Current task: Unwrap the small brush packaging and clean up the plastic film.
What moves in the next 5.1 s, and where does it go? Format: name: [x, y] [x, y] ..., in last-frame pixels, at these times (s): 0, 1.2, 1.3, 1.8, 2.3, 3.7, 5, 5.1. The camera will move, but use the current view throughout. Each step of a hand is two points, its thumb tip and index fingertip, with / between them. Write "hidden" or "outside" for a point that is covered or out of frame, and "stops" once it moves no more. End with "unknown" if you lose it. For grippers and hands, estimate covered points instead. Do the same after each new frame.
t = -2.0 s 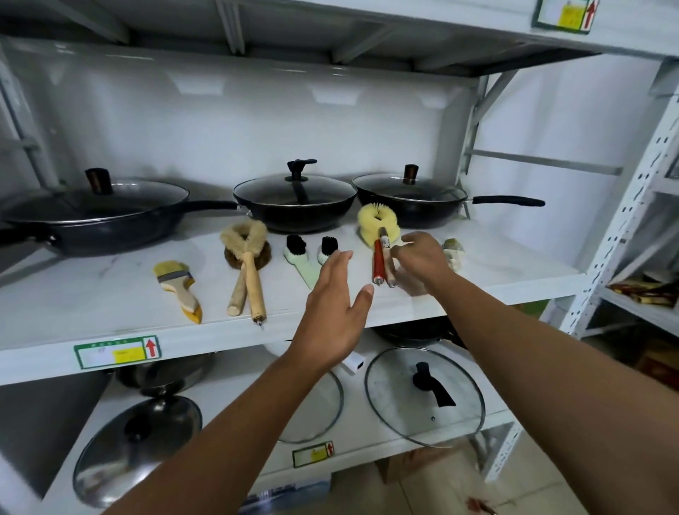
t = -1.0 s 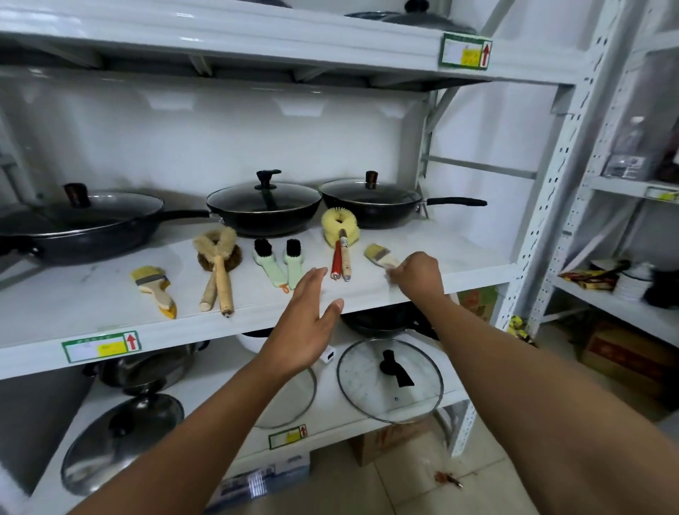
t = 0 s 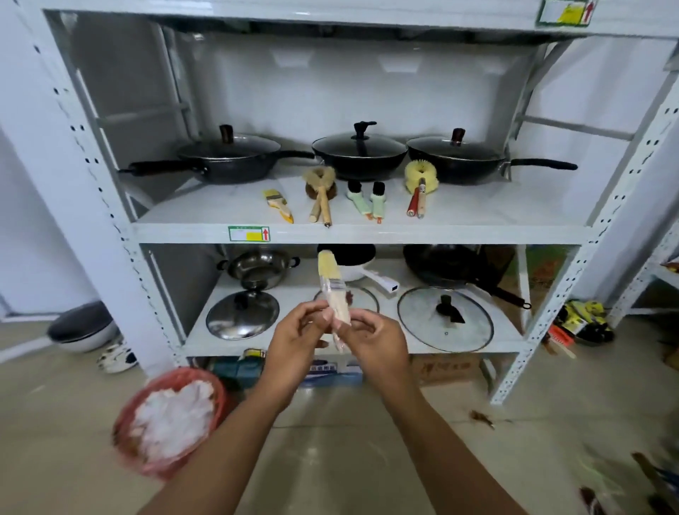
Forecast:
small wooden-handled bristle brush bundle: [335, 294] [306, 354] [310, 355] [310, 356] [304, 359] [311, 359] [320, 363] [319, 362]
clear plastic brush wrapper: [335, 297] [307, 357] [310, 359] [308, 371] [304, 376] [295, 379] [293, 375] [291, 375]
left hand: [329, 312]/[332, 307] [293, 369]/[295, 360] [292, 369]/[295, 359] [294, 385]/[304, 373] [300, 390]/[303, 388] [287, 381]/[283, 388] [266, 369]/[270, 377] [262, 366]/[269, 376]
right hand: [334, 321]/[337, 313] [299, 374]/[317, 372] [300, 367]/[311, 358] [309, 356]/[309, 351] [307, 357]/[304, 352] [306, 359]/[300, 353] [319, 354]/[315, 355] [320, 357]/[314, 355]

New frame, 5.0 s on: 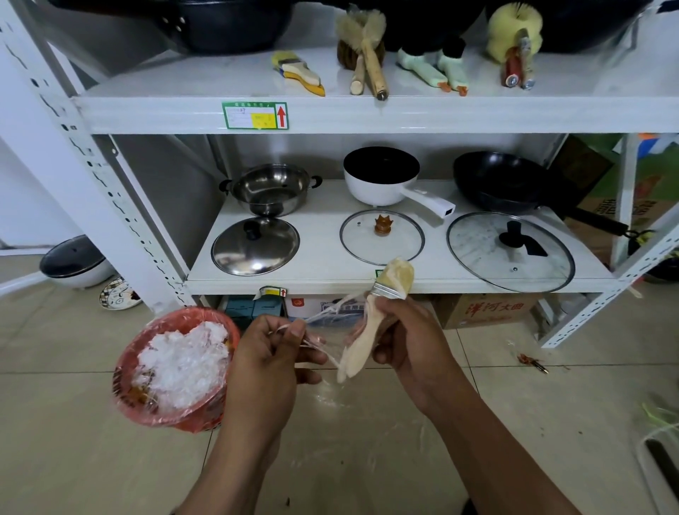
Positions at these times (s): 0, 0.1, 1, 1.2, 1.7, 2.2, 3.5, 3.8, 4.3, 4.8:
small wooden-handled bristle brush bundle: [378, 313] [375, 312] [376, 309] [377, 309] [370, 317] [361, 335] [349, 319] [346, 328] [359, 325] [352, 321]
clear plastic brush wrapper: [335, 330] [333, 330] [332, 332] [335, 331] [349, 353] [364, 367] [345, 359] [329, 344] [334, 333] [326, 338]
left hand: [295, 322]/[301, 334] [289, 318]/[300, 332] [297, 320]/[304, 338] [302, 318]/[308, 332] [307, 310]/[321, 335] [340, 323]/[340, 345] [312, 313]/[314, 323] [296, 309]/[296, 319] [296, 306]/[296, 315] [293, 302]/[302, 316]
right hand: [374, 299]/[364, 301] [375, 304]/[363, 300] [372, 300]/[367, 288] [373, 299]/[369, 289] [365, 308]/[348, 299] [357, 299]/[334, 327] [336, 311]/[335, 311] [332, 318]/[318, 328] [341, 308]/[343, 310] [329, 323]/[338, 317]

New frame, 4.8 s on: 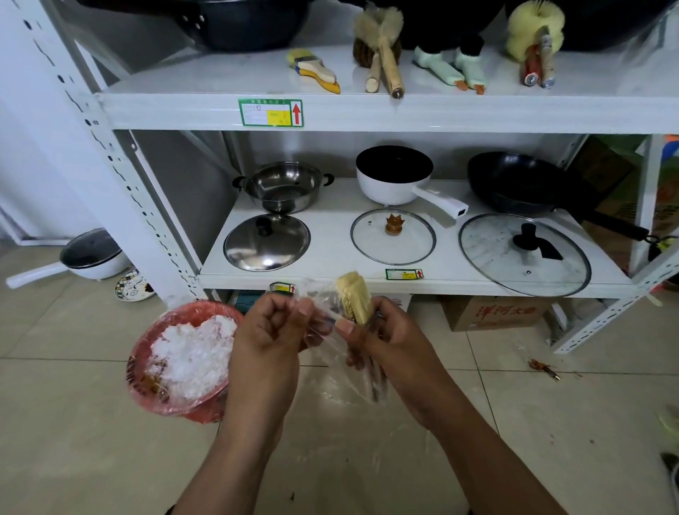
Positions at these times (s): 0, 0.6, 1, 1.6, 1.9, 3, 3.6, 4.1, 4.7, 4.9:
small wooden-handled bristle brush bundle: [362, 319] [366, 326] [371, 320] [394, 314] [403, 304] [413, 294] [390, 303] [375, 320] [391, 319] [398, 317]
clear plastic brush wrapper: [335, 334] [333, 339] [344, 329] [352, 325] [355, 323] [366, 318] [361, 338] [335, 330] [328, 337] [326, 338]
left hand: [304, 297]/[313, 312] [289, 294]/[297, 312] [359, 328]/[360, 342] [337, 312]/[329, 330] [333, 314]/[329, 325] [355, 321]/[355, 340] [358, 308]/[360, 334] [287, 285]/[296, 302] [264, 285]/[271, 308] [251, 280]/[257, 304]
right hand: [339, 320]/[347, 314] [340, 323]/[341, 313] [367, 304]/[342, 302] [392, 292]/[382, 288] [399, 282]/[395, 281] [398, 276]/[409, 281] [408, 279]/[359, 307] [375, 284]/[354, 322] [367, 303]/[365, 307] [367, 302]/[369, 317]

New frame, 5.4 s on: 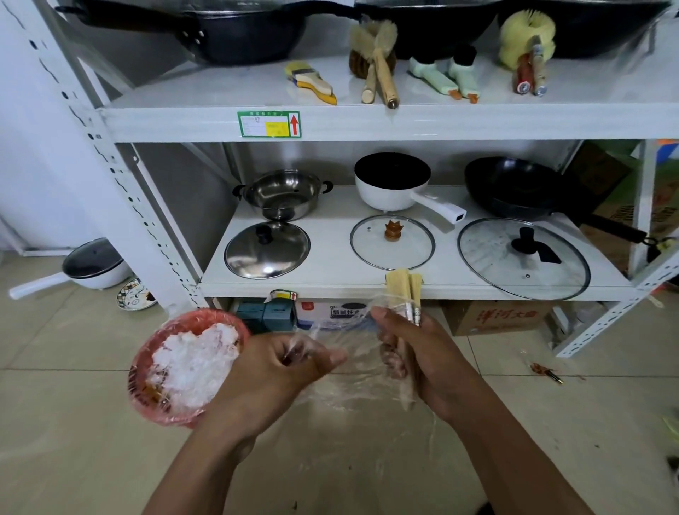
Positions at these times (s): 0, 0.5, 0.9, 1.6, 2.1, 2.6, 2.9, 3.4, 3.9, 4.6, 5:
small wooden-handled bristle brush bundle: [406, 321] [399, 326] [405, 326] [392, 337] [394, 332] [326, 341] [324, 338] [322, 340] [343, 330] [345, 336] [342, 336]
clear plastic brush wrapper: [348, 356] [335, 344] [340, 336] [325, 342] [286, 335] [284, 337] [283, 338] [271, 331] [291, 343] [307, 342] [290, 342]
left hand: [342, 343]/[318, 381] [302, 304]/[301, 332] [334, 335]/[334, 351] [319, 321]/[307, 321] [281, 328]/[282, 315] [276, 322]/[298, 330] [274, 340]/[284, 331] [278, 330]/[281, 302] [304, 344]/[308, 314] [307, 359]/[321, 313] [296, 344]/[308, 330]
right hand: [371, 313]/[369, 317] [368, 318]/[369, 329] [372, 311]/[371, 329] [344, 359]/[363, 348] [354, 337]/[366, 339] [283, 336]/[280, 334] [282, 342]/[285, 341] [273, 335]/[285, 344] [302, 335]/[311, 335] [298, 339]/[311, 335] [301, 334]/[307, 341]

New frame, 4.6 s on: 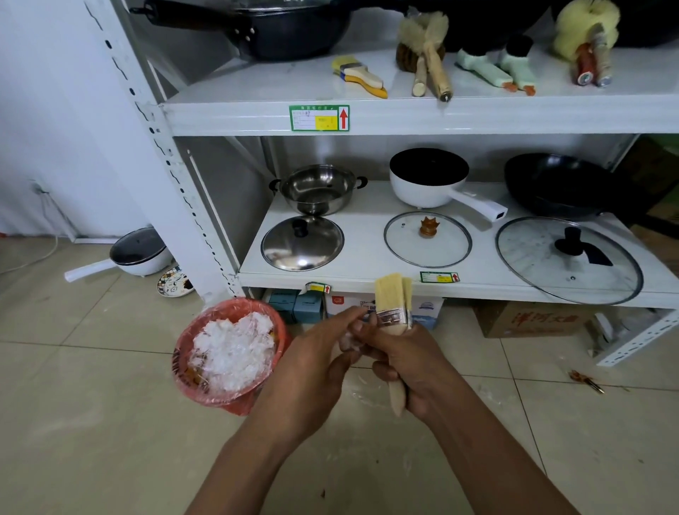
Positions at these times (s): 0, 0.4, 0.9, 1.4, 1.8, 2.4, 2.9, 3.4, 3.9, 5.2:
small wooden-handled bristle brush bundle: [394, 327] [391, 327] [385, 323] [318, 334] [286, 338] [287, 343] [338, 310] [478, 244] outside outside
clear plastic brush wrapper: [356, 331] [340, 330] [334, 330] [255, 322] hidden hidden hidden hidden hidden hidden
left hand: [355, 348]/[372, 304] [346, 333]/[359, 320] [330, 336]/[346, 309] [258, 323]/[259, 325] [196, 350]/[199, 344] [264, 312]/[280, 325] [330, 280]/[335, 288] [449, 216]/[437, 220] outside outside
right hand: [348, 328]/[358, 325] [351, 323]/[356, 330] [341, 327]/[355, 325] [286, 334]/[286, 345] [257, 341]/[257, 350] [263, 355]/[254, 356] [347, 333]/[341, 337] [500, 287]/[478, 304] outside outside

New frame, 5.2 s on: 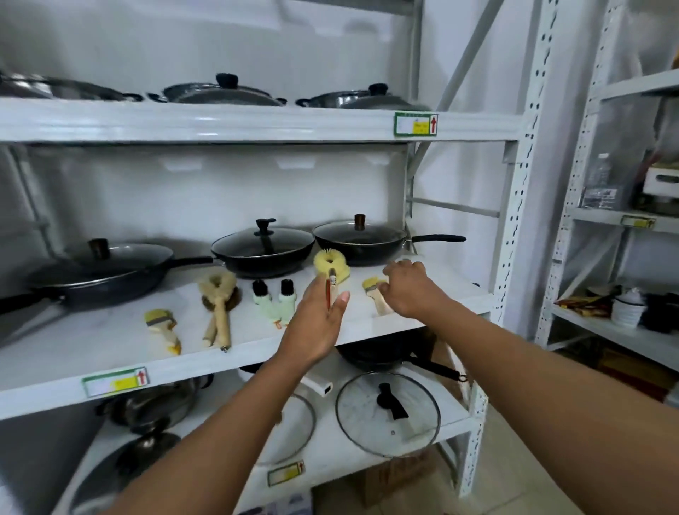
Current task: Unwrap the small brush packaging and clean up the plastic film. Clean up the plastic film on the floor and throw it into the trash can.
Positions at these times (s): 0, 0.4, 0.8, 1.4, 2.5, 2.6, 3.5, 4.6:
left hand: [346, 290]/[331, 277] [273, 406]/[230, 343] outside outside outside outside outside outside
right hand: [381, 283]/[388, 275] [317, 374]/[325, 334] outside/[240, 511] outside outside outside outside outside

